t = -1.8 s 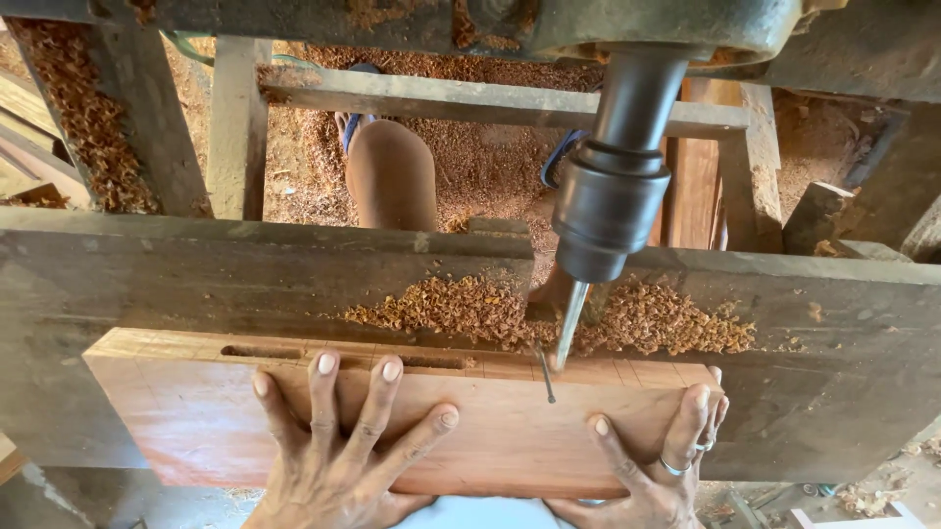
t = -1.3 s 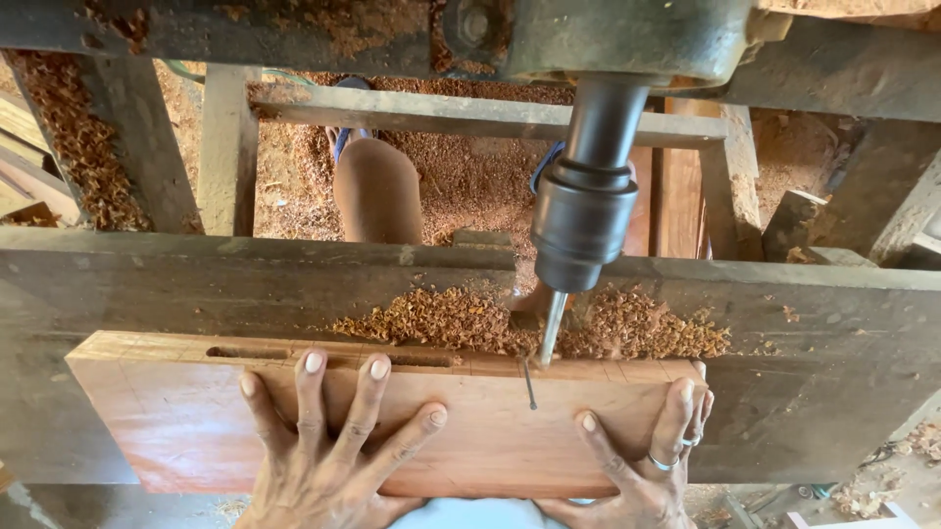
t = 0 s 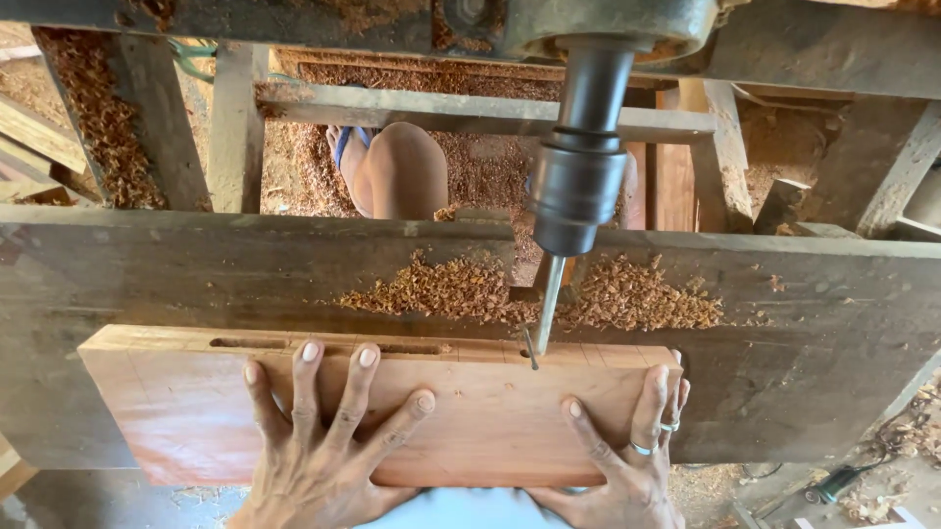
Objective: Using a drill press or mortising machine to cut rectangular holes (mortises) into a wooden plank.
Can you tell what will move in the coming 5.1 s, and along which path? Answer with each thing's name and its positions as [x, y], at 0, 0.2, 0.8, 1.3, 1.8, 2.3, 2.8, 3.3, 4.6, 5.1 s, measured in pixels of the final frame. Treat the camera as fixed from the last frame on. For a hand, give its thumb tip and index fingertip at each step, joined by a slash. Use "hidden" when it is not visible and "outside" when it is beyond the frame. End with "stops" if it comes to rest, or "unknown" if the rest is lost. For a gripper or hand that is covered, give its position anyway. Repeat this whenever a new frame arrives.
reddish wooden plank with mortise slots: [393, 411] [387, 410] [381, 408] [380, 408] [384, 404] [383, 408] [376, 399] stops
left hand: [435, 489]/[427, 393] [431, 486]/[425, 391] [437, 492]/[423, 387] [439, 491]/[422, 385] [425, 493]/[424, 387] [427, 484]/[421, 393] [423, 480]/[420, 385] [417, 473]/[417, 383] [419, 490]/[416, 395] [417, 487]/[411, 390]

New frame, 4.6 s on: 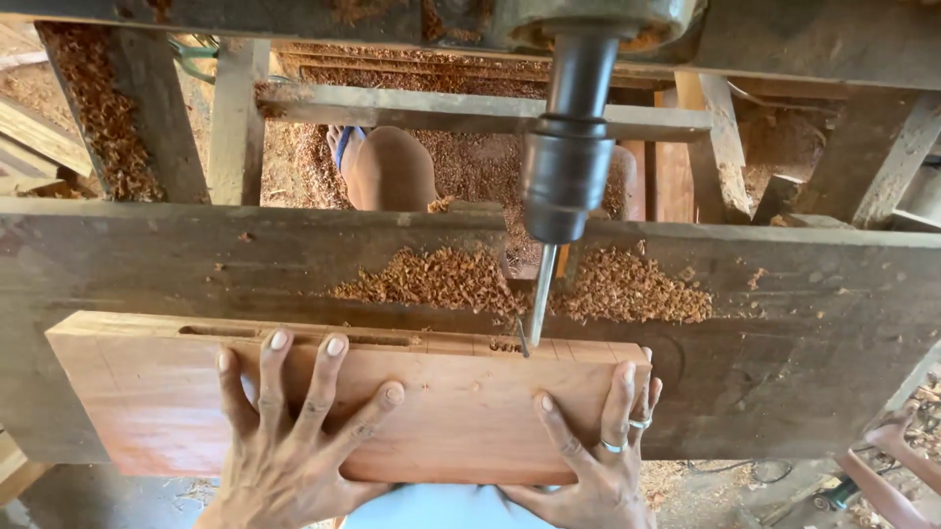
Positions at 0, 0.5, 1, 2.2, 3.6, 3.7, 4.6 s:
reddish wooden plank with mortise slots: [356, 401] [354, 395] [353, 401] [346, 385] [343, 391] stops
left hand: [404, 483]/[399, 386] [403, 480]/[394, 381] [394, 473]/[393, 381] [394, 479]/[382, 366] [397, 479]/[382, 374] stops
right hand: [503, 483]/[541, 401] [505, 482]/[539, 396] [504, 476]/[539, 396] [502, 469]/[530, 373] [495, 478]/[531, 393] stops

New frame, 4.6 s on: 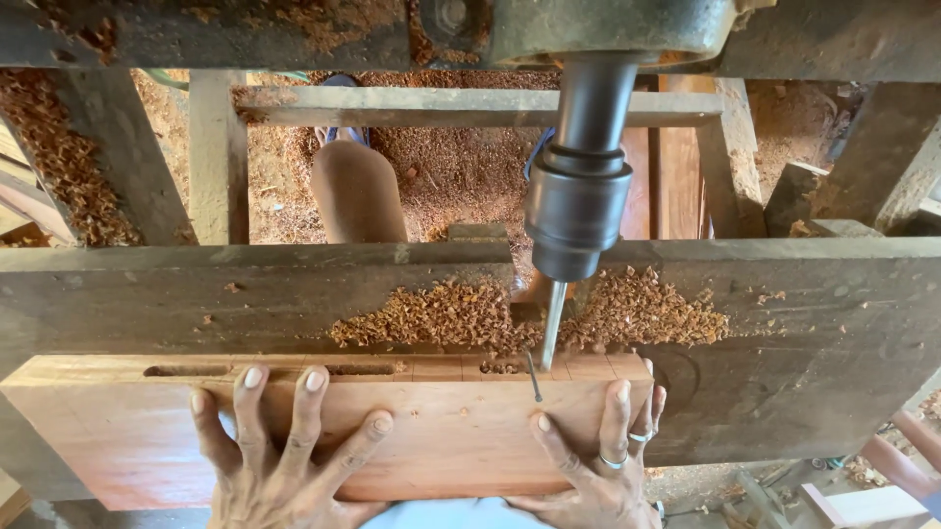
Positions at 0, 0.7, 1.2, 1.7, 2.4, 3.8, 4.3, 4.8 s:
reddish wooden plank with mortise slots: [340, 426] [340, 447] [343, 443] [346, 428] [342, 429] [347, 451] [348, 452] [337, 434]
left hand: [397, 507]/[383, 412] [397, 521]/[381, 420] [401, 513]/[387, 426] [402, 516]/[389, 419] [399, 508]/[389, 416] [410, 423]/[372, 385] [456, 524]/[457, 427] [446, 480]/[470, 415]

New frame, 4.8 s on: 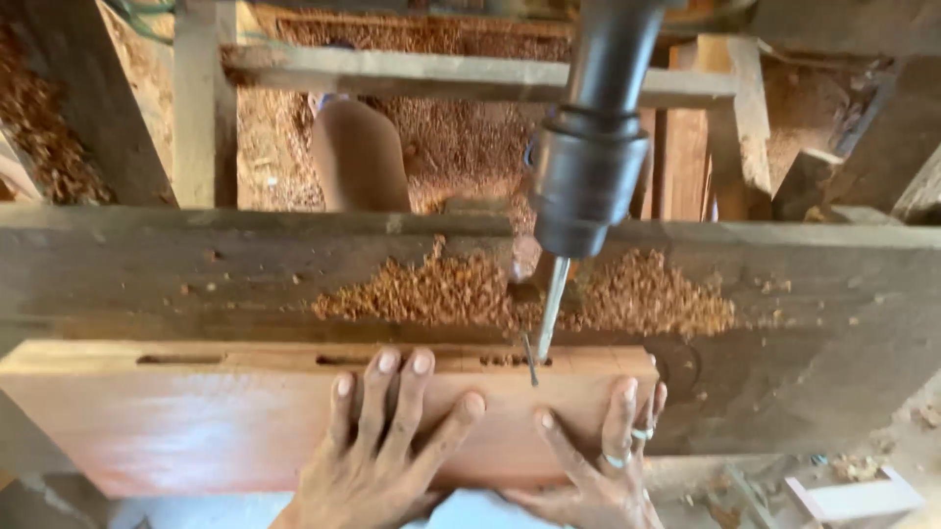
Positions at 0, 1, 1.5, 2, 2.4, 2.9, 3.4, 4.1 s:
reddish wooden plank with mortise slots: [335, 417] [320, 421] [317, 430] [324, 417] [321, 420] [315, 427] [322, 432] [319, 406]
left hand: [446, 467]/[471, 398] [447, 461]/[467, 398] [455, 474]/[470, 404] [442, 456]/[473, 401] [439, 448]/[472, 393] [440, 460]/[471, 401] [438, 456]/[474, 398] [451, 462]/[477, 396]

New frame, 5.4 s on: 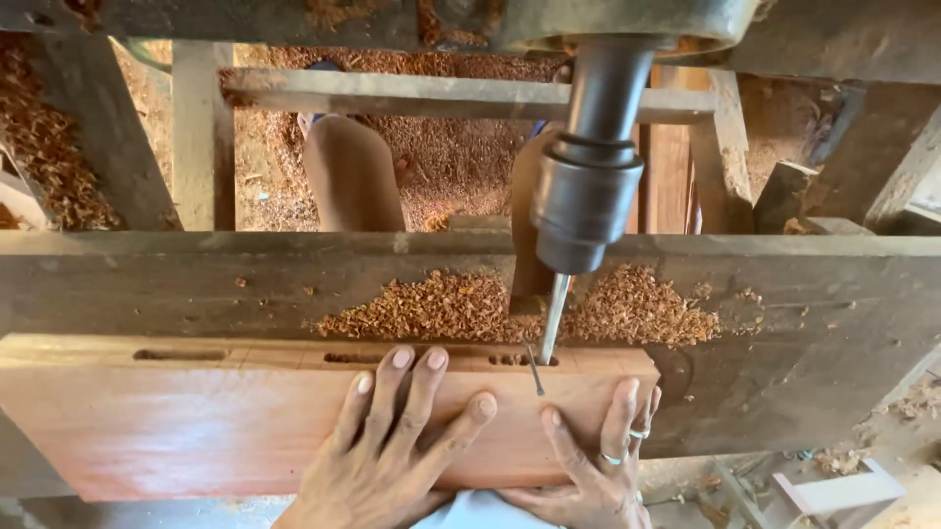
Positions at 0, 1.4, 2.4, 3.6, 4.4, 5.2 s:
reddish wooden plank with mortise slots: [326, 414] [334, 420] [350, 508] outside [372, 432] [349, 422]
left hand: [459, 470]/[483, 394] [464, 475]/[476, 394] outside/[495, 518] [436, 513]/outside [430, 495]/[469, 417] [447, 503]/[469, 404]
right hand: [501, 484]/[551, 408] [503, 481]/[546, 404] [558, 472]/[699, 410] outside [514, 501]/[572, 388] [505, 492]/[523, 415]

